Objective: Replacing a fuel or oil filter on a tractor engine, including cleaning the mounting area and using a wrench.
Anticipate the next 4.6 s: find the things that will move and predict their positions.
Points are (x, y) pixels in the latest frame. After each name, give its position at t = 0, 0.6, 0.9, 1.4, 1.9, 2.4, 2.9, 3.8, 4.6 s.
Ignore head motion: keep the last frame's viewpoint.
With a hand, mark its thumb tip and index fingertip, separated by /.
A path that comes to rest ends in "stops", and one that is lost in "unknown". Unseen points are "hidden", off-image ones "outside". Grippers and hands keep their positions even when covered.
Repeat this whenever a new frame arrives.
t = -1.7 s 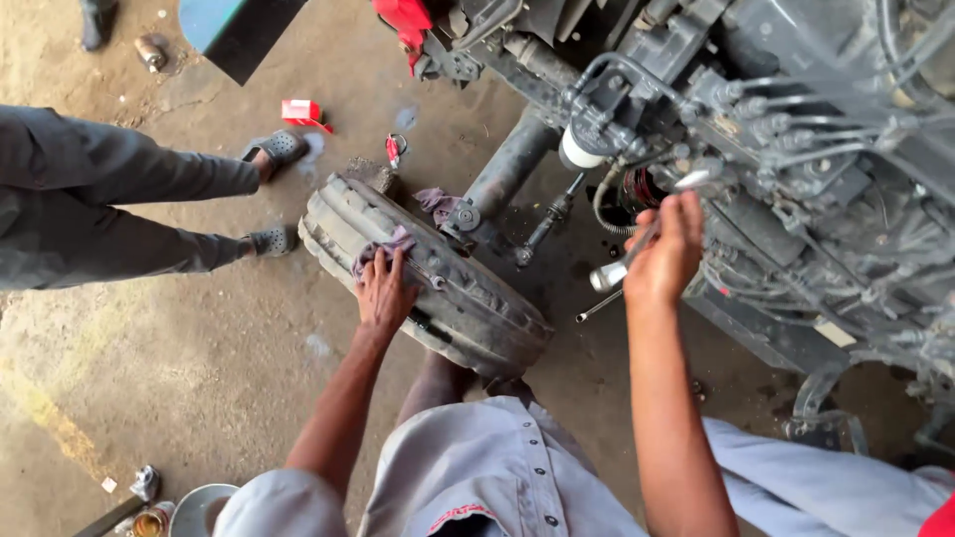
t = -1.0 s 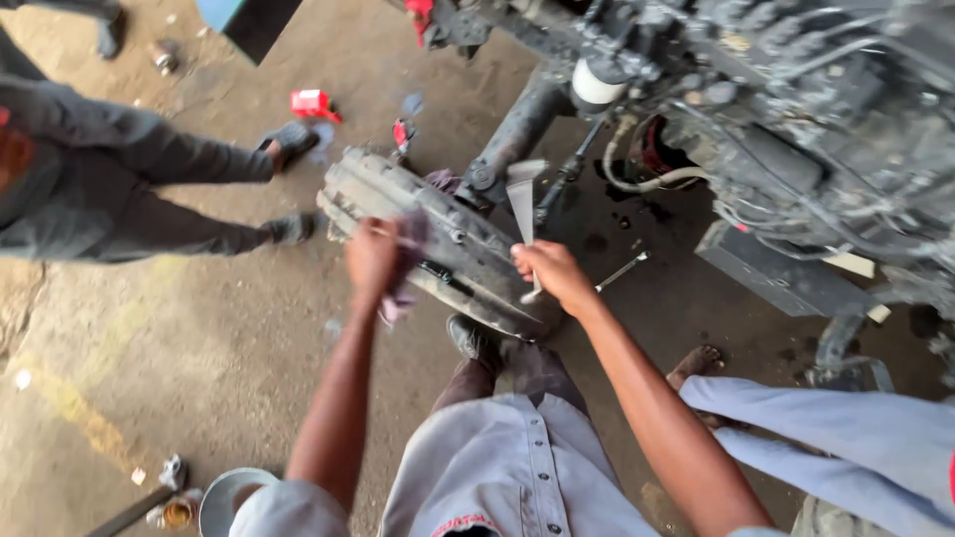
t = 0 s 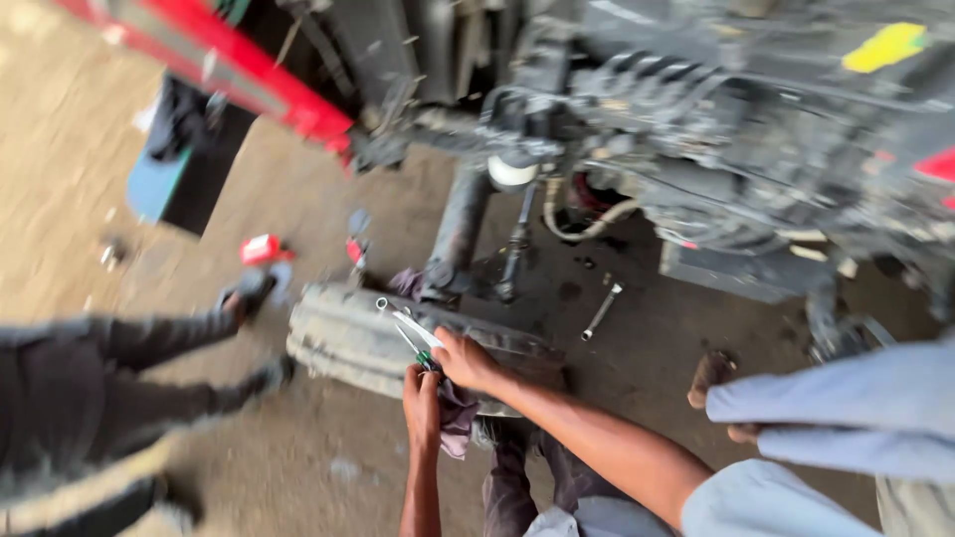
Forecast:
purple cloth rag: (455, 415) (623, 410) (730, 421) (920, 411) outside outside outside (695, 246) (659, 202)
bunch of silver wrenches: (416, 327) (624, 294) (741, 296) (953, 348) outside hidden hidden hidden hidden
green-handled screwdriver: (418, 352) (658, 298) (778, 313) outside outside hidden hidden hidden hidden
left hand: (431, 373)/(433, 369) (633, 316)/(626, 315) (754, 328)/(732, 334) (951, 360)/(931, 356) outside outside outside (623, 189)/(609, 178) (634, 179)/(620, 194)
right hand: (436, 348)/(441, 340) (655, 351)/(658, 325) (736, 362)/(760, 335) (942, 363)/(922, 346) outside outside outside/(938, 305) (670, 204)/(676, 198) (656, 186)/(651, 173)

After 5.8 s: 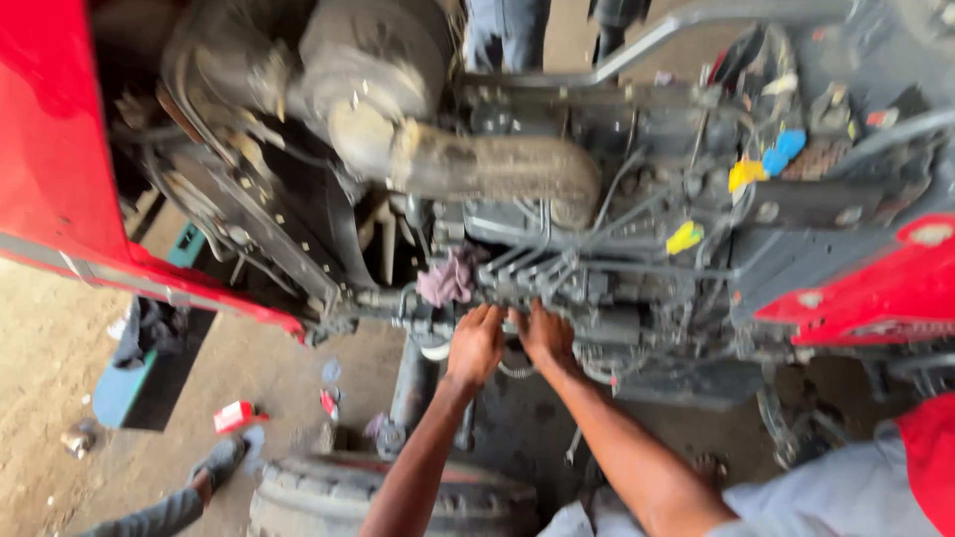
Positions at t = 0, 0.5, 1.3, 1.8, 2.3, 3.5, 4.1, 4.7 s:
round fuel primer pump knob: hidden (524, 319) (526, 320) (529, 322) (533, 317) (526, 320) (499, 304) (504, 303)
left hand: (497, 328)/(503, 315) (520, 312)/(503, 303) (524, 310)/(503, 321) (511, 305)/(508, 339) (525, 316)/(507, 306) (485, 338)/(481, 330) (466, 326)/(466, 319) (471, 325)/(469, 319)
right hand: (512, 312)/(532, 305) (533, 327)/(529, 319) (528, 328)/(526, 320) (532, 329)/(528, 319) (531, 327)/(525, 317) (534, 318)/(527, 313) (517, 310)/(511, 307) (518, 307)/(513, 309)

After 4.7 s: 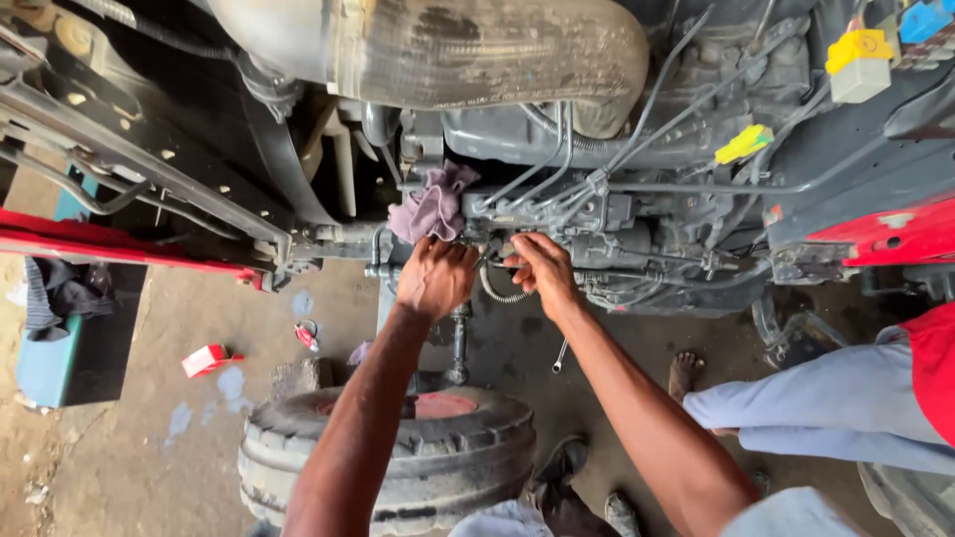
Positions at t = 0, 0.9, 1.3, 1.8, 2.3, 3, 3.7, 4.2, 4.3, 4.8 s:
round fuel primer pump knob: (512, 249) (513, 255) (506, 254) (508, 249) (514, 254) (517, 250) (515, 255) (514, 253) (509, 248) (535, 283)
left hand: (467, 270)/(464, 263) (465, 272)/(463, 261) (464, 271)/(465, 261) (464, 268)/(462, 260) (467, 270)/(468, 263) (471, 267)/(472, 260) (469, 267)/(468, 262) (464, 267)/(463, 262) (465, 267)/(465, 262) (466, 298)/(460, 290)
right hand: (519, 243)/(512, 244) (519, 245)/(509, 242) (518, 247)/(510, 244) (517, 244)/(507, 243) (524, 246)/(513, 244) (525, 244)/(517, 243) (521, 248)/(516, 245) (519, 245)/(510, 247) (519, 244)/(508, 242) (521, 276)/(528, 262)

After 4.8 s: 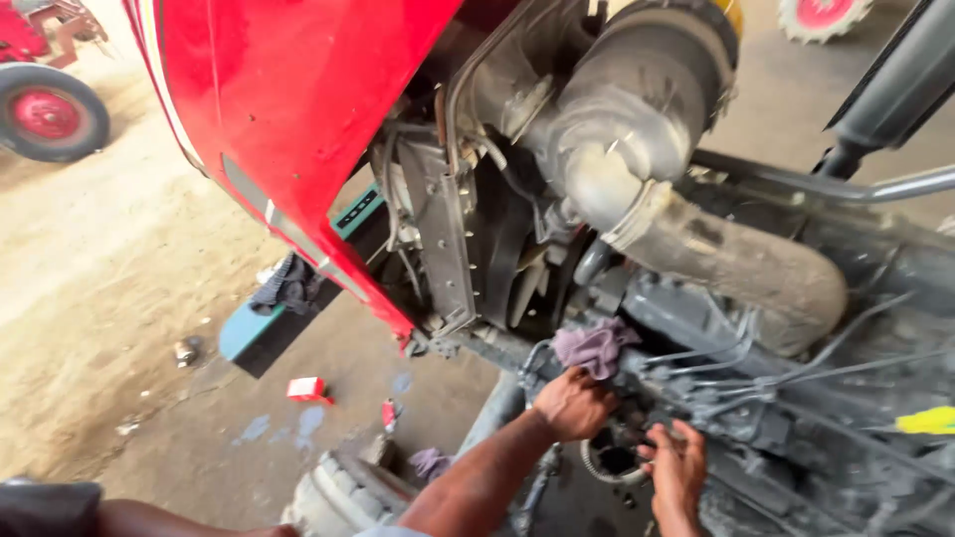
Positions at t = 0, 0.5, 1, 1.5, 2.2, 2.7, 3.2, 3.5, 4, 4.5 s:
round fuel primer pump knob: (661, 439) (639, 413) (641, 408) (636, 408) (643, 401) stops
left hand: (600, 412)/(597, 403) (588, 404)/(596, 392) (592, 396)/(591, 391) (585, 391)/(581, 385) (592, 388)/(593, 385) (591, 391)/(594, 385) (596, 381)/(599, 375) (594, 387)/(595, 382) stops
right hand: (651, 424)/(660, 416) (643, 413)/(642, 401) (645, 406)/(643, 396) (641, 398)/(635, 389) (649, 391)/(638, 391) (644, 392)/(634, 389) (652, 392)/(643, 384) (643, 396)/(633, 389) stops

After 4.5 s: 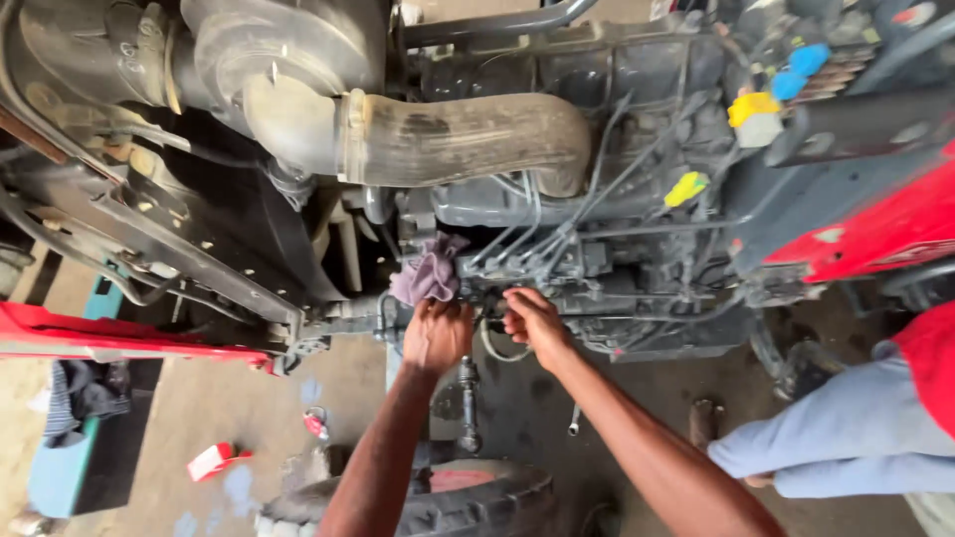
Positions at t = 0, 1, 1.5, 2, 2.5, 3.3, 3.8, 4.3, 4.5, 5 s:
round fuel primer pump knob: (510, 304) (530, 309) (523, 303) (518, 297) (513, 289) (517, 294) (507, 291) stops
right hand: (516, 300)/(508, 300) (525, 311)/(530, 299) (526, 296)/(523, 298) (511, 297)/(519, 296) (503, 290)/(514, 289) (508, 295)/(515, 287) (514, 283)/(505, 283) (508, 301)/(504, 282) (503, 302)/(504, 284) (507, 295)/(501, 290)

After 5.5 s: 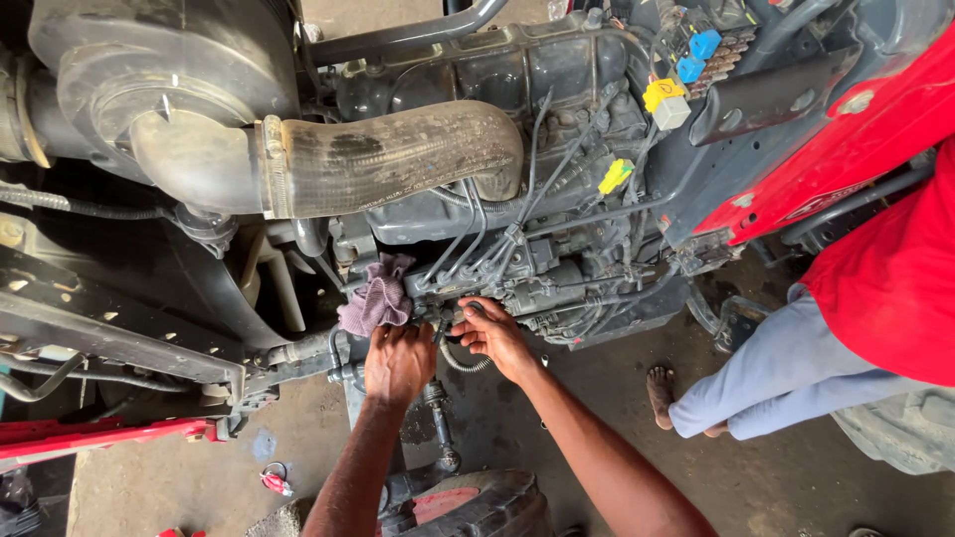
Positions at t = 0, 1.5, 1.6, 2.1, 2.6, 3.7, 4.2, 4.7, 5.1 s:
purple cloth rag: (376, 297) (376, 297) (376, 297) (376, 297) (376, 297) (376, 297) (376, 297) (344, 292) (347, 304)
left hand: (429, 341)/(423, 334) (426, 327)/(421, 323) (424, 327)/(420, 325) (426, 333)/(420, 330) (425, 334)/(423, 328) (427, 338)/(423, 325) (423, 340)/(419, 333) (417, 335)/(414, 300) (422, 353)/(420, 313)
right hand: (468, 309)/(459, 304) (466, 286)/(462, 287) (463, 294)/(462, 299) (468, 302)/(461, 307) (462, 296)/(457, 302) (470, 301)/(460, 297) (418, 321)/(410, 315) (370, 314)/(358, 294) (365, 332)/(363, 317)

